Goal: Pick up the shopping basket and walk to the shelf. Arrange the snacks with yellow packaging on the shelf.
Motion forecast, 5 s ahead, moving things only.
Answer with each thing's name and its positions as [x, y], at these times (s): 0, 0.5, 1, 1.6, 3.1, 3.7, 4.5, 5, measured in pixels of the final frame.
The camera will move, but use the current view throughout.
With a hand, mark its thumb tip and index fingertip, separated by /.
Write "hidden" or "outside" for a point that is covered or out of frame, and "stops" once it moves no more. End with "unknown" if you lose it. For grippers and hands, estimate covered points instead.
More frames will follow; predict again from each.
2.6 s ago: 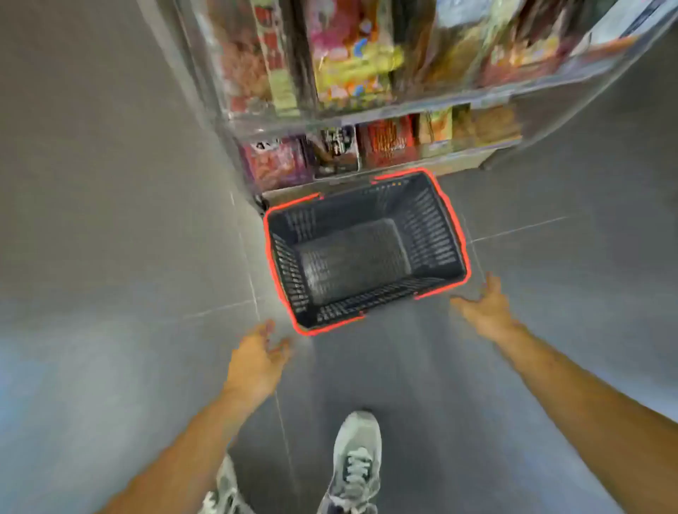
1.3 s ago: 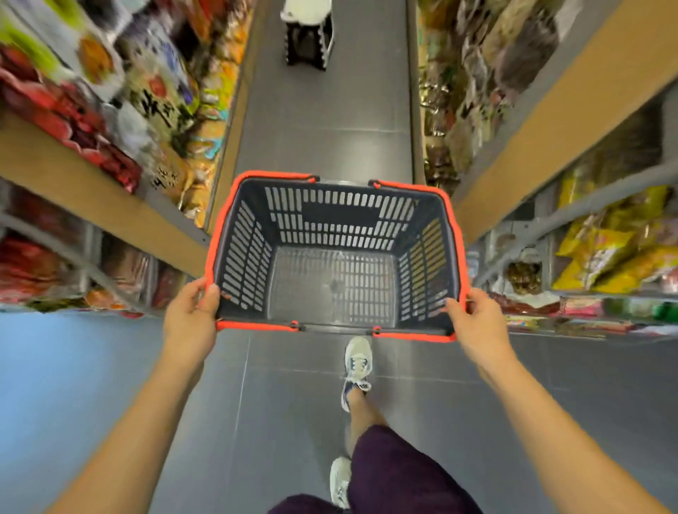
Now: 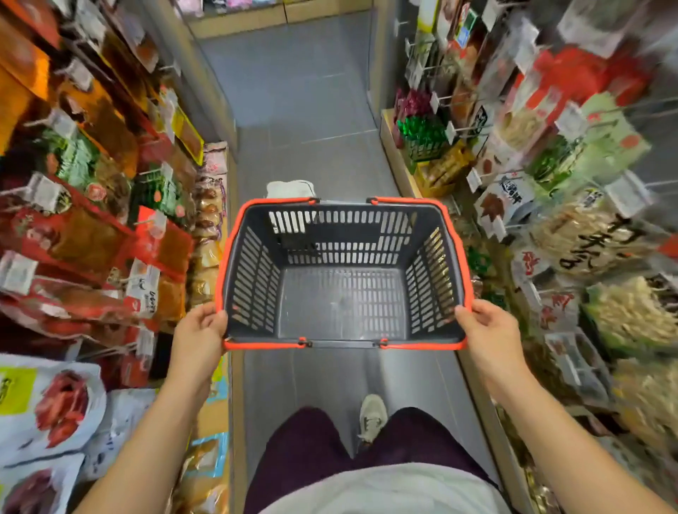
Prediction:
black shopping basket with red handles: [343, 276] [332, 143] [339, 86] [338, 85] [372, 164] [371, 152] [366, 135] [366, 135]
left hand: [223, 312]/[230, 305] [241, 116]/[245, 115] [270, 41]/[272, 40] [286, 28]/[288, 27] [340, 122]/[340, 122] [342, 104]/[344, 106] [407, 145]/[414, 150] [449, 169]/[469, 158]
right hand: [457, 308]/[449, 303] [402, 122]/[396, 116] [400, 50]/[396, 51] [379, 44]/[374, 39] [372, 153]/[369, 157] [375, 131]/[377, 131] [421, 168]/[426, 169] [431, 184]/[438, 189]

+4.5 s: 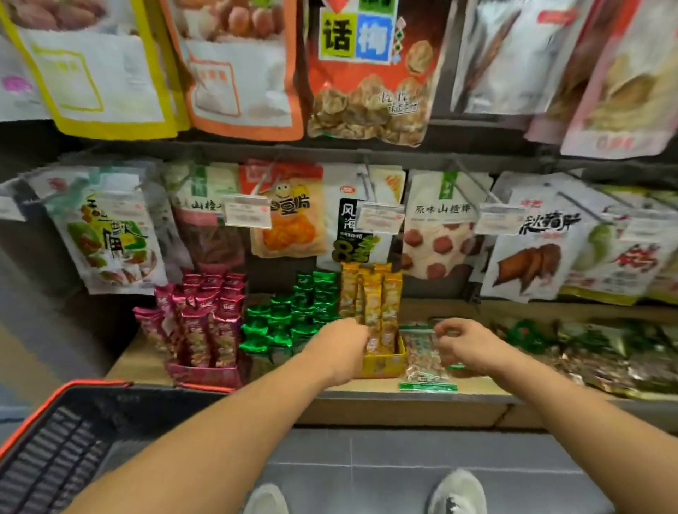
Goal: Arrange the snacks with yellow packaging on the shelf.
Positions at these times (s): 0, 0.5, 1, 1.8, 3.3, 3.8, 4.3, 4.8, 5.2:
long yellow snack pack: hidden hidden hidden [429, 325] [357, 302] [355, 298] [358, 303] [390, 335] [409, 337]
left hand: [353, 345]/[364, 337] [389, 304]/[392, 267] [403, 299]/[419, 286] [342, 243]/[343, 254] [319, 264]/[302, 239] [319, 266]/[305, 249] [325, 266]/[327, 270] [375, 312]/[348, 279] [364, 283]/[375, 289]
right hand: [436, 338]/[431, 331] [390, 349]/[400, 341] [383, 351]/[403, 318] [418, 346]/[400, 330] [382, 346]/[378, 327] [395, 332]/[372, 312] [401, 364]/[392, 332] [399, 373]/[379, 334] [412, 385]/[403, 349]

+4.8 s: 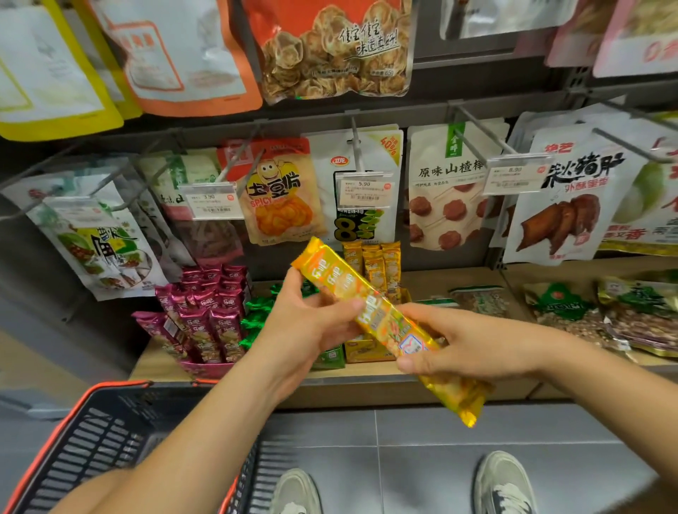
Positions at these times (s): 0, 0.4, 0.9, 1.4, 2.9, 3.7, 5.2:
long yellow snack pack: [387, 326] [410, 326] [430, 324] [445, 319] [449, 292] [457, 296] [405, 290]
left hand: [365, 303]/[336, 266] [349, 271]/[366, 274] [438, 296]/[421, 248] [435, 384]/[424, 349] [396, 268]/[400, 260] [394, 279]/[394, 275] [386, 290]/[399, 258]
right hand: [397, 372]/[376, 324] [419, 379]/[408, 336] [419, 247]/[400, 249] [455, 240]/[453, 231] [505, 313]/[501, 298] [511, 298]/[515, 293] [411, 272]/[403, 251]

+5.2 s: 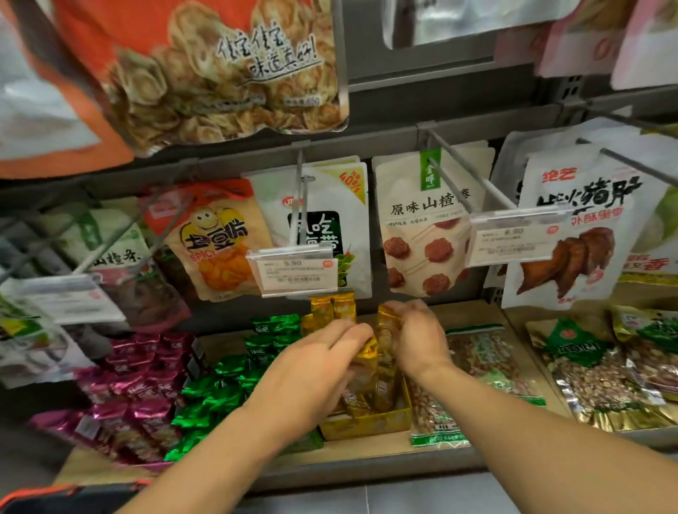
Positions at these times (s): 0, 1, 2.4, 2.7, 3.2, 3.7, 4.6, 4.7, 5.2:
long yellow snack pack: [388, 350] [375, 318] stops
long yellow snack pack: [362, 376] [373, 438] [308, 449] [287, 448] [287, 463] [360, 397] [352, 419] [357, 422] [379, 444]
left hand: [357, 372]/[370, 329] [308, 363]/[334, 361] [203, 337]/[216, 340] [238, 342]/[230, 335] [321, 409]/[316, 397] [371, 487]/[355, 463] [300, 445]/[310, 446] [304, 462]/[323, 463] outside/[360, 488]
right hand: [392, 328]/[382, 301] [325, 447]/[317, 420] [253, 415]/[268, 430] [254, 365]/[264, 480] [257, 370]/[251, 381] [393, 289]/[370, 309] [387, 366]/[392, 389] [383, 364]/[398, 357] [376, 354]/[365, 352]

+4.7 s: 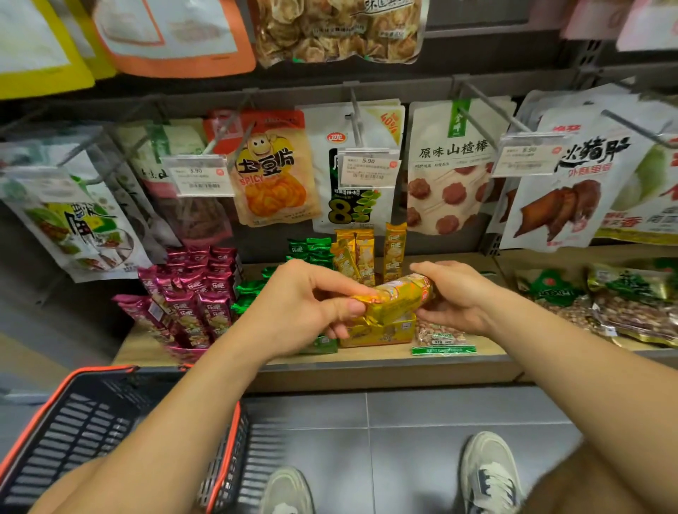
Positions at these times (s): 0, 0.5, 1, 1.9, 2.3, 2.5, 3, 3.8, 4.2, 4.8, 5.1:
long yellow snack pack: [390, 298] [404, 315] [367, 279] [364, 266] [384, 282] [386, 277] [406, 271] [406, 283] [399, 278] [409, 279] [419, 255]
long yellow snack pack: hidden [370, 297] [370, 297] [370, 297] [370, 297] [370, 297] [370, 297] [370, 297] [370, 297] [385, 290] [408, 319]
left hand: [361, 304]/[383, 291] [395, 362]/[388, 344] [379, 303]/[359, 265] [313, 244]/[310, 248] [341, 261]/[342, 250] [340, 257]/[348, 245] [378, 271]/[400, 242] [359, 264]/[362, 252] [360, 278]/[380, 247] [378, 267]/[420, 251] [391, 267]/[390, 230]
right hand: [407, 268]/[415, 270] [406, 255]/[394, 258] [362, 286]/[365, 298] [430, 305]/[427, 275] [454, 296]/[452, 304] [453, 295]/[444, 304] [398, 270]/[396, 246] [409, 269]/[415, 257] [407, 260]/[413, 247] [414, 286]/[406, 261] [369, 328]/[360, 309]

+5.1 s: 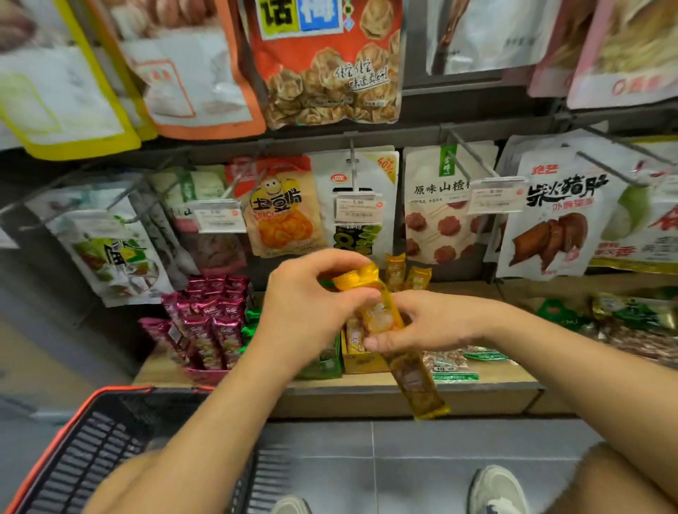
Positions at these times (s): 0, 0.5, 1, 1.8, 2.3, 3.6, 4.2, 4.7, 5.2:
long yellow snack pack: [390, 337] [399, 348] [383, 324] [400, 318] [409, 363] [366, 327] [360, 319] [392, 325] [428, 292]
left hand: [376, 292]/[374, 260] [319, 298]/[305, 292] [328, 291]/[327, 297] [321, 286]/[320, 289] [314, 273]/[318, 279] [277, 261]/[258, 245] [349, 307]/[349, 299] [390, 350]/[393, 332] [353, 347]/[363, 326]
right hand: [358, 346]/[354, 330] [338, 363]/[343, 342] [337, 336]/[347, 311] [351, 322]/[342, 279] [337, 360]/[334, 307] [358, 328]/[357, 324] [342, 319]/[341, 320] [395, 261]/[397, 271] [457, 240]/[459, 248]

